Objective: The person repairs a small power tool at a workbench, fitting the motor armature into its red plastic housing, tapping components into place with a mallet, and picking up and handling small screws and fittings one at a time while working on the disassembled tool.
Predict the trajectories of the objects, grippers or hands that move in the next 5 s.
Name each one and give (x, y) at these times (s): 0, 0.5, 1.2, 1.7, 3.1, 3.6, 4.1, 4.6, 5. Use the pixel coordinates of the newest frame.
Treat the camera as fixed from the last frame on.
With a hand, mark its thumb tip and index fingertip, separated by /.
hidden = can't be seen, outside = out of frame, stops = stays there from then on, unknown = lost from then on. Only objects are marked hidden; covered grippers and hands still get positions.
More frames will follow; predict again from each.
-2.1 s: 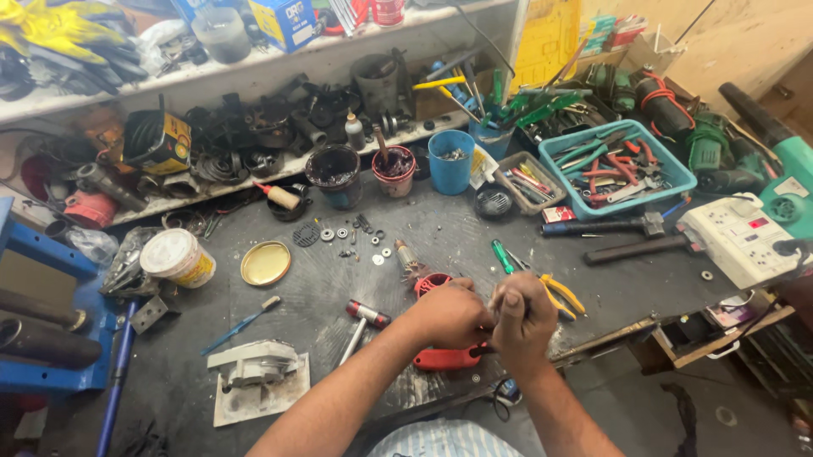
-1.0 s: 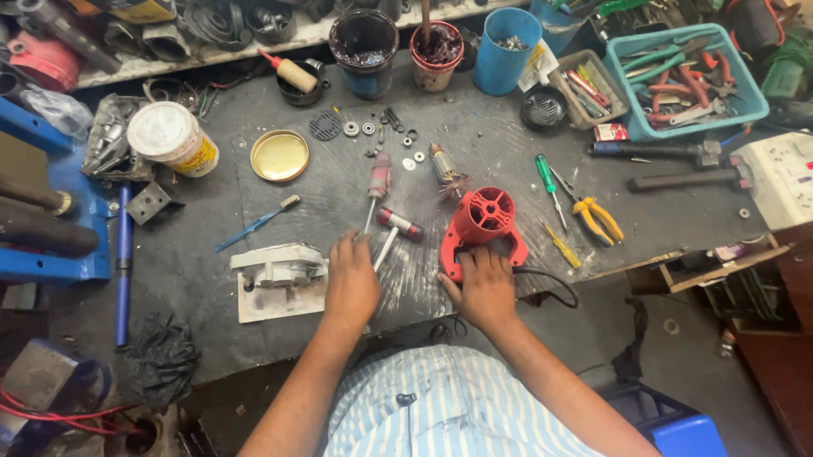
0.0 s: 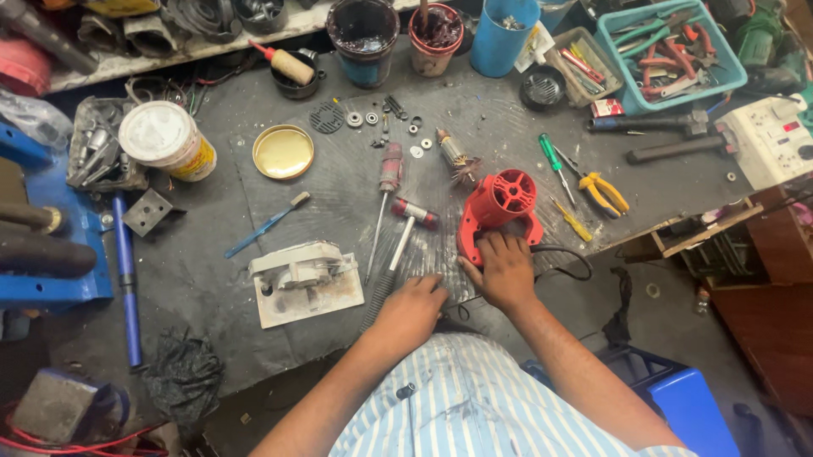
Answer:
red plastic tool housing: (500, 216) (499, 216) (526, 188) (537, 166) (538, 166) (545, 164) stops
motor armature with fan: (455, 155) (455, 155) (455, 155) (455, 155) (455, 155) (455, 155) (453, 161) (479, 227) (475, 237)
thin metal washer: (415, 151) (415, 151) (415, 151) (415, 151) hidden hidden hidden (424, 183) (419, 176)
left hand: (436, 317)/(441, 298) (444, 311)/(443, 297) (440, 263)/(434, 252) (446, 191)/(438, 168) (388, 150)/(388, 142) (415, 159)/(408, 150) (417, 185)/(410, 180) (427, 181)/(415, 172) (419, 180)/(427, 169)
right hand: (460, 262)/(479, 243) (461, 267)/(483, 235) (491, 237)/(506, 213) (497, 217)/(509, 195) (483, 229)/(487, 216) (487, 208)/(487, 196) (467, 177)/(466, 166) (490, 227)/(479, 223) (482, 237)/(475, 231)

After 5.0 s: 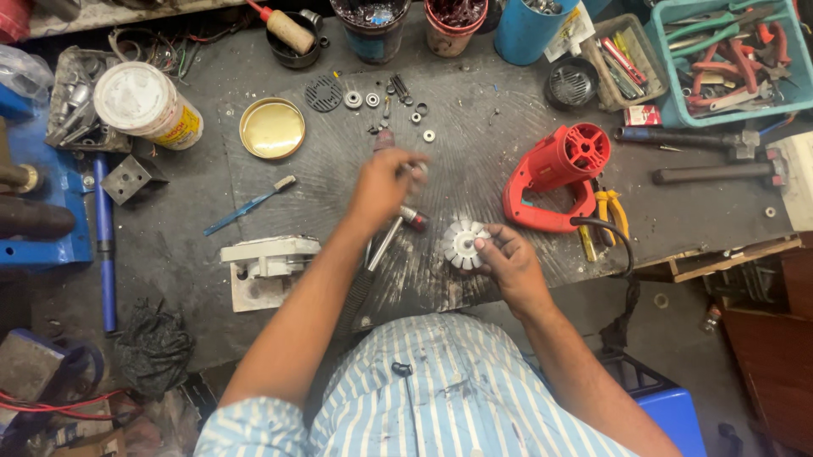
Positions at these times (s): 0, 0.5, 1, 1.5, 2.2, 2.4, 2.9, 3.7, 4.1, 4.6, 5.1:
motor armature with fan: (466, 245) (462, 250) (460, 253) (461, 255) (463, 256) (463, 254) (463, 251) (465, 254) (468, 258) (456, 256) (460, 261)
thick pale washer: (429, 136) (429, 136) (429, 136) (429, 136) (429, 136) (429, 136) (428, 138) (466, 253) (476, 263) (487, 264) (413, 177)
thin metal washer: (418, 169) (460, 241) (455, 251) (456, 256) (459, 256) (458, 253) (461, 253) hidden hidden hidden (456, 261)
left hand: (420, 171)/(430, 160) (457, 242)/(466, 231) (458, 274)/(459, 237) (460, 273)/(453, 245) (459, 272)/(454, 246) (460, 272)/(457, 231) (433, 148)/(420, 137) (462, 264)/(463, 241) (466, 272)/(464, 251) (465, 265)/(457, 245) (401, 174)/(390, 164)
right hand: (479, 240)/(474, 231) (466, 247)/(462, 237) (462, 252)/(457, 243) (463, 254)/(457, 245) (471, 251)/(462, 245) (473, 253)/(467, 244) (477, 245)/(468, 238) (472, 243)/(463, 238) (472, 247)/(461, 241) (459, 244)/(448, 237) (462, 251)/(451, 242)

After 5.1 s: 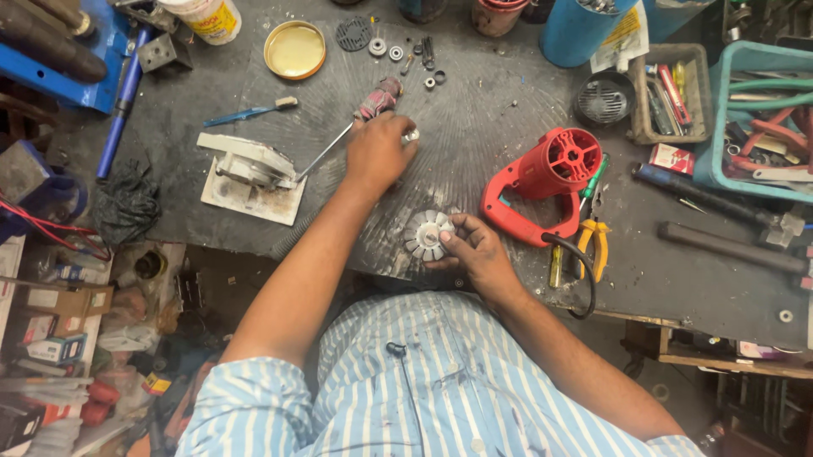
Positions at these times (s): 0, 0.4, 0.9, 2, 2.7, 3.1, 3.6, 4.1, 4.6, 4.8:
motor armature with fan: (429, 235) (434, 235) (425, 246) (430, 252) (429, 271) (423, 282) (425, 284) (430, 270) (383, 264) (344, 270)
small ball bearing: (396, 52) (396, 52) (436, 56) (427, 253) (430, 287) (420, 302) (420, 304) (426, 279) (372, 259) (326, 264)
left hand: (417, 141)/(411, 128) (399, 51)/(402, 39) (446, 76)/(440, 55) (418, 259)/(416, 214) (425, 296)/(425, 272) (413, 309)/(413, 288) (408, 312)/(411, 293) (428, 284)/(430, 257) (379, 276)/(386, 246) (341, 281)/(347, 253)
right hand: (445, 234)/(440, 223) (449, 236)/(447, 225) (437, 248)/(442, 237) (440, 261)/(442, 243) (438, 302)/(438, 287) (429, 324)/(432, 306) (428, 327)/(431, 305) (447, 296)/(449, 276) (393, 272)/(396, 257) (352, 275)/(354, 260)

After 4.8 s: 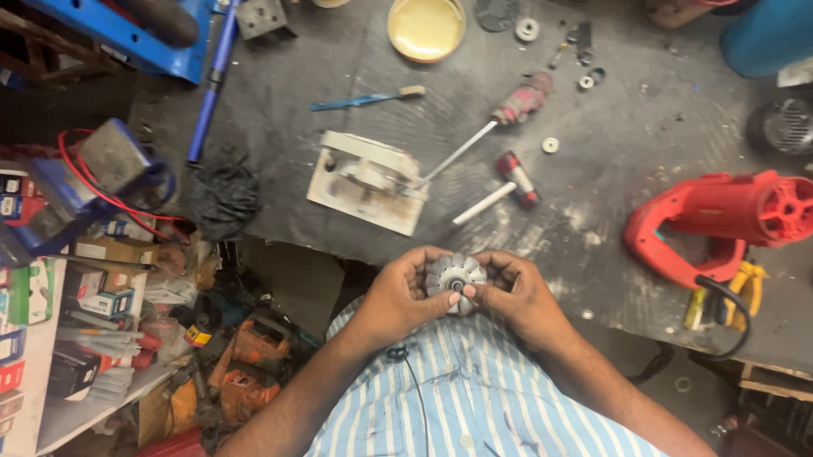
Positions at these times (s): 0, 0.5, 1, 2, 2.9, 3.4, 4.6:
motor armature with fan: (455, 281) (318, 246) (314, 226) (395, 206) (343, 201) (311, 217) (305, 228)
metal block with holes: (262, 15) (262, 15) (262, 15) (262, 15) (93, 155) (67, 151) (127, 158)
small ball bearing: (456, 286) (319, 254) (315, 235) (398, 228) (353, 218) (318, 235) (307, 247)
left hand: (457, 296)/(456, 261) (322, 260)/(319, 228) (290, 211)/(305, 205) (335, 9)/outside (151, 184)/(104, 108) (112, 185)/(77, 109) (157, 217)/(119, 131)
right hand: (466, 289)/(461, 269) (366, 232)/(354, 235) (342, 195)/(323, 210) (407, 197)/(391, 169) (347, 168)/(328, 161) (309, 187)/(300, 175) (300, 199)/(308, 180)

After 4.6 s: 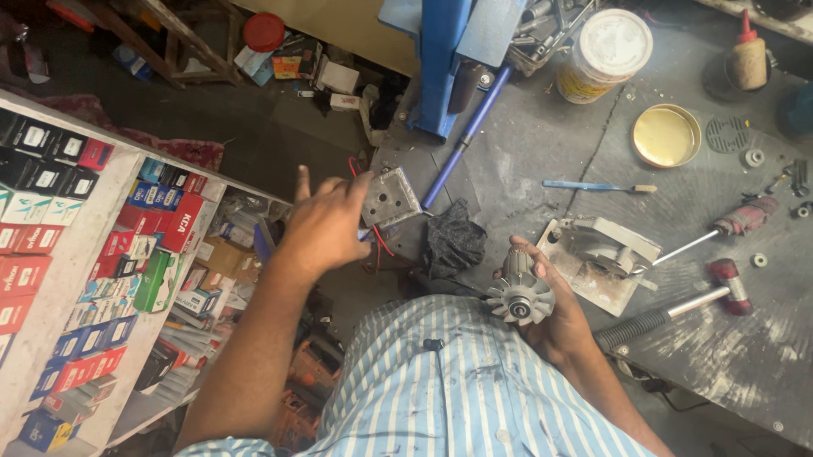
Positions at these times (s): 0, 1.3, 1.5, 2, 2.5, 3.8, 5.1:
red-headed mallet: (692, 303) (692, 303) (692, 303) (692, 303) (692, 303) (678, 294) (459, 178)
motor armature with fan: (520, 288) (504, 257) (476, 208) (392, 159) (388, 189) (330, 179) (406, 157)
small ball bearing: (520, 307) (490, 278) (452, 234) hidden hidden hidden hidden
left hand: (370, 248)/(365, 169) (387, 230)/(379, 180) (381, 220)/(378, 185) (386, 207)/(363, 177) (392, 221)/(358, 174) (320, 153)/(315, 159) (444, 154)/(429, 167)
right hand: (539, 266)/(514, 242) (526, 245)/(527, 213) (491, 195)/(507, 158) (389, 183)/(404, 108) (395, 216)/(383, 151) (615, 306)/(645, 317) (464, 257)/(494, 248)

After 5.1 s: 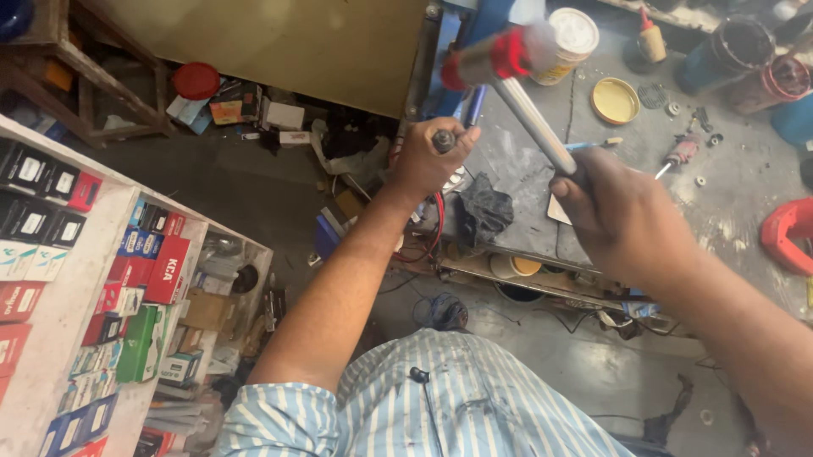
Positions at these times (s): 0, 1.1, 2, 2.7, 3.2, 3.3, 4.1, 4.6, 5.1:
red-headed mallet: (536, 127) hidden (519, 171) (597, 161) (597, 218) (587, 216) (539, 184) (511, 164) (636, 308)
motor armature with fan: (441, 143) (453, 145) (450, 143) (449, 147) (444, 146) (445, 145) (452, 147) (447, 147) (406, 158)
left hand: (478, 133)/(462, 149) (485, 136)/(470, 149) (479, 140)/(473, 132) (482, 137)/(466, 149) (477, 137)/(460, 151) (477, 137)/(459, 150) (482, 136)/(462, 152) (478, 137)/(469, 143) (389, 121)/(395, 137)
right hand: (553, 190)/(569, 182) (578, 196)/(593, 191) (574, 233)/(581, 219) (605, 221)/(599, 236) (610, 260)/(576, 281) (608, 253)/(571, 279) (563, 214)/(556, 197) (537, 210)/(551, 212) (610, 345)/(584, 340)

